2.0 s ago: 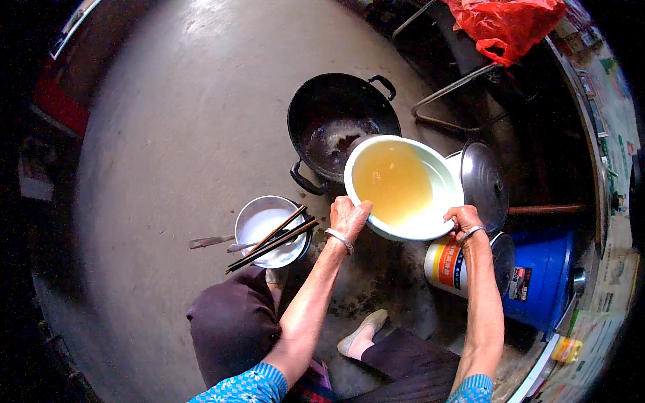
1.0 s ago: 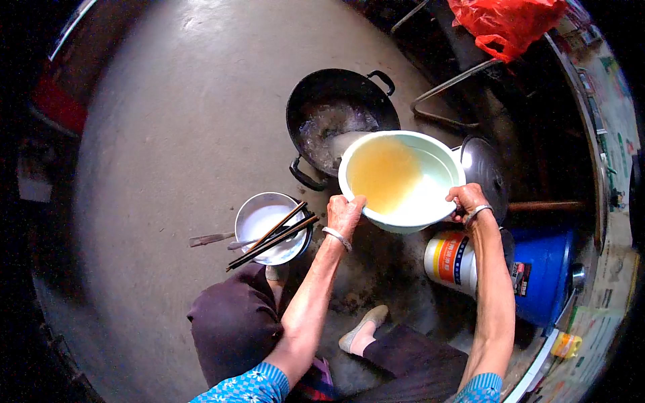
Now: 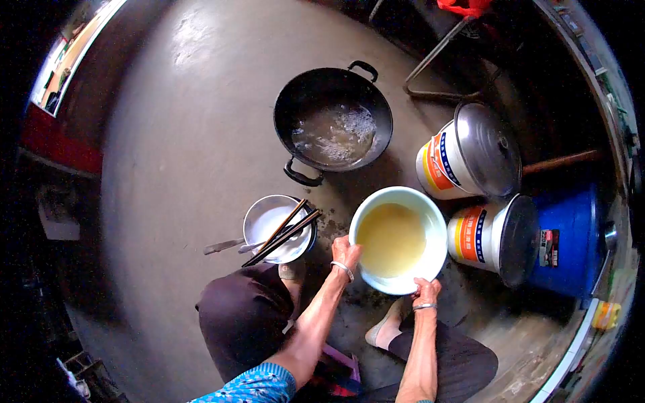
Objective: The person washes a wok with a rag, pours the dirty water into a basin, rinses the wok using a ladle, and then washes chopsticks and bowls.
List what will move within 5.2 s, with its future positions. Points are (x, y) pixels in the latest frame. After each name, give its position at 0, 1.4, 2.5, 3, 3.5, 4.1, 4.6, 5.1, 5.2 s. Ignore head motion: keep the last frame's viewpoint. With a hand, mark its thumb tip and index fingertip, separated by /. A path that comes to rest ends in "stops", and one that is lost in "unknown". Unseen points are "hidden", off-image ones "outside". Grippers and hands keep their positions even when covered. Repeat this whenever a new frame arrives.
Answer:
pale green plastic basin: (398, 240) (417, 257) stops
black two-handled wok: (334, 120) (334, 120) (334, 120) (332, 122) (333, 128) (354, 146) (363, 163) stops
left hand: (360, 245)/(361, 241) (388, 267)/(384, 258) (289, 171)/(277, 177) (290, 157)/(296, 163) (285, 148)/(287, 153) (298, 133)/(298, 138) (310, 132)/(309, 138) stops
right hand: (418, 276)/(424, 277) (434, 282)/(435, 286) (403, 193)/(399, 184) (397, 151)/(389, 142) (385, 153)/(386, 154) (380, 195)/(382, 196) (374, 221)/(375, 220) (375, 199)/(380, 191) (371, 206)/(375, 206)

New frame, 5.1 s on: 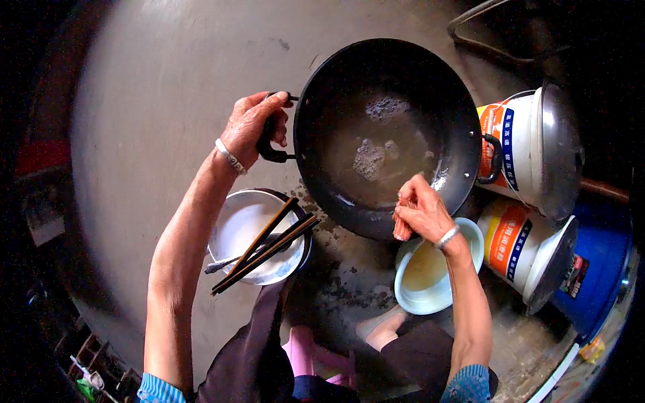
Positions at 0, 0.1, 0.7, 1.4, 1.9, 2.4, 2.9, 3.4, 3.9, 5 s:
small reddish rag: (403, 224) (397, 213) (363, 214) (398, 85) (404, 192) (412, 200) (427, 123) (372, 198) (366, 98) (365, 85)
right hand: (402, 206)/(412, 193) (394, 211)/(400, 211) (383, 220)/(363, 214) (405, 111)/(398, 96) (419, 221)/(406, 209) (424, 210)/(418, 201) (447, 152)/(434, 128) (391, 218)/(379, 208) (371, 123)/(367, 105) (368, 110)/(366, 98)

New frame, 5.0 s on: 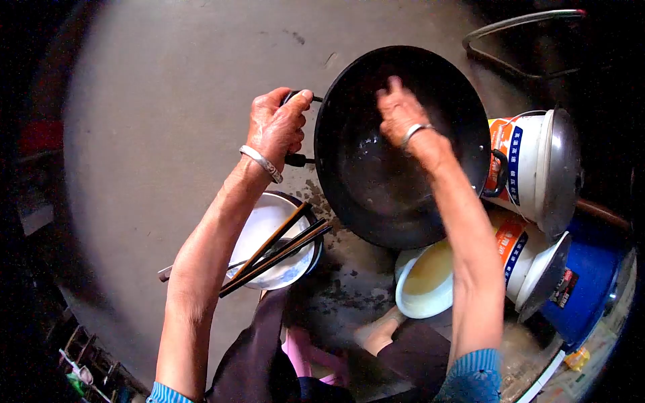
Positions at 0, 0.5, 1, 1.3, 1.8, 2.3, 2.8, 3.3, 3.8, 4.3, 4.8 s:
small reddish rag: (387, 90) (428, 185) (363, 134) (392, 61) (359, 203) (453, 159) (347, 106) (438, 166) (426, 170) (436, 178) (435, 174)
right hand: (388, 116)/(386, 103) (438, 211)/(430, 194) (372, 142)/(371, 144) (395, 69)/(395, 63) (379, 223)/(365, 210) (468, 148)/(465, 148) (349, 108)/(347, 104) (450, 166)/(454, 160) (433, 163)/(430, 163) (455, 161)/(445, 159) (450, 162)/(436, 151)

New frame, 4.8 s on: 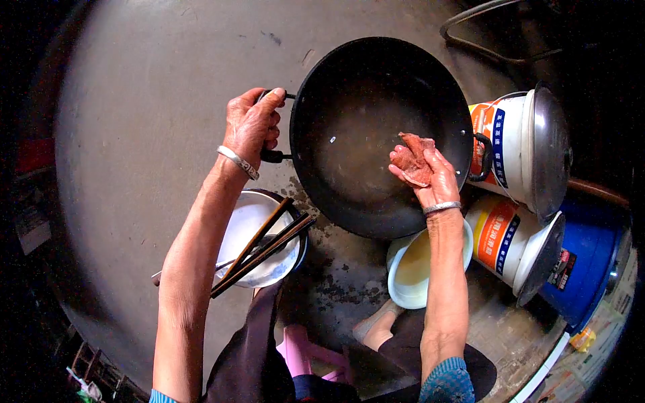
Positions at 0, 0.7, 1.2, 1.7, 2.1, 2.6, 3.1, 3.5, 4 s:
small reddish rag: (414, 160) (411, 152) (470, 249) (434, 254) (433, 258) (458, 282) (455, 289) hidden hidden
left hand: (284, 93)/(281, 106) (282, 93)/(282, 107) (286, 95)/(282, 109) (389, 275)/(376, 216) unknown
right hand: (429, 148)/(414, 138) (405, 158)/(408, 138) (480, 242)/(480, 235) (432, 256)/(437, 254) (440, 258)/(445, 252) (455, 283)/(462, 274) (470, 279)/(458, 282) (440, 271)/(446, 264) (440, 274)/(443, 266)

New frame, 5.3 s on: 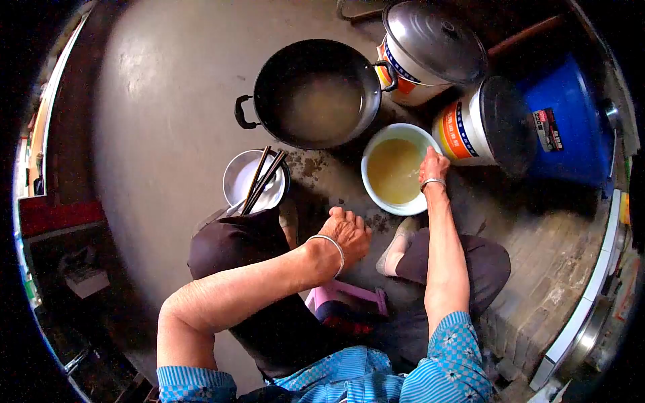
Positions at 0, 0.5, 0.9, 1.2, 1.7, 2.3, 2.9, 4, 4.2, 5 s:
left hand: (354, 240)/(354, 232) (356, 234)/(354, 228) (347, 222)/(351, 206) (345, 222)/(350, 210) (358, 221)/(367, 212) (356, 218)/(362, 203) (354, 221)/(357, 213) (355, 232)/(360, 219) (360, 283)/(377, 261) (360, 230)/(366, 208)
right hand: (430, 146)/(429, 161) (424, 147)/(426, 150) (447, 158)/(443, 153) (465, 162)/(466, 167) (471, 139)/(477, 156) (463, 137)/(469, 158) (450, 162)/(451, 142) (470, 168)/(465, 163) (471, 193)/(461, 187) (406, 175)/(404, 168)

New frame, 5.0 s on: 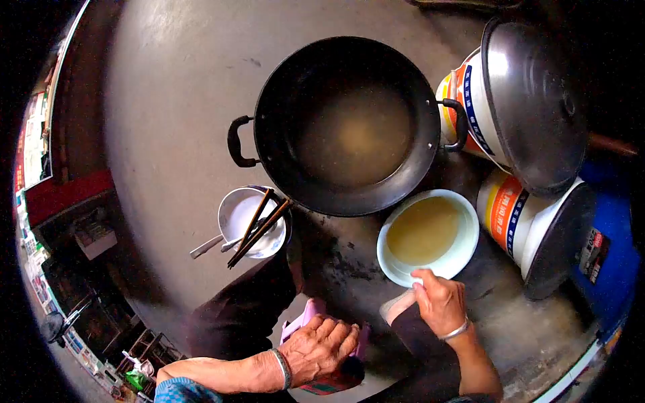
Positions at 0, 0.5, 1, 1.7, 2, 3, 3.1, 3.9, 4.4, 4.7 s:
black two-handled wok: (347, 127) (347, 127) (347, 125) (346, 139) (348, 149) (351, 205) (358, 204) (350, 207) (346, 216) (373, 204)
left hand: (339, 351)/(355, 328) (273, 238)/(269, 222) (237, 128)/(242, 135) (227, 116)/(227, 125) (226, 114)/(243, 122) (255, 142)/(261, 147) (264, 127)/(267, 145) (300, 65)/(308, 92) (436, 5)/(400, 36) (484, 6)/(446, 33)
right hand: (420, 284)/(421, 275) (455, 185)/(458, 174) (459, 130)/(454, 134) (463, 159)/(464, 164) (468, 176)/(466, 183) (458, 251)/(444, 259) (460, 256)/(447, 264) (428, 265)/(418, 271) (388, 274)/(379, 280) (397, 269)/(388, 275)

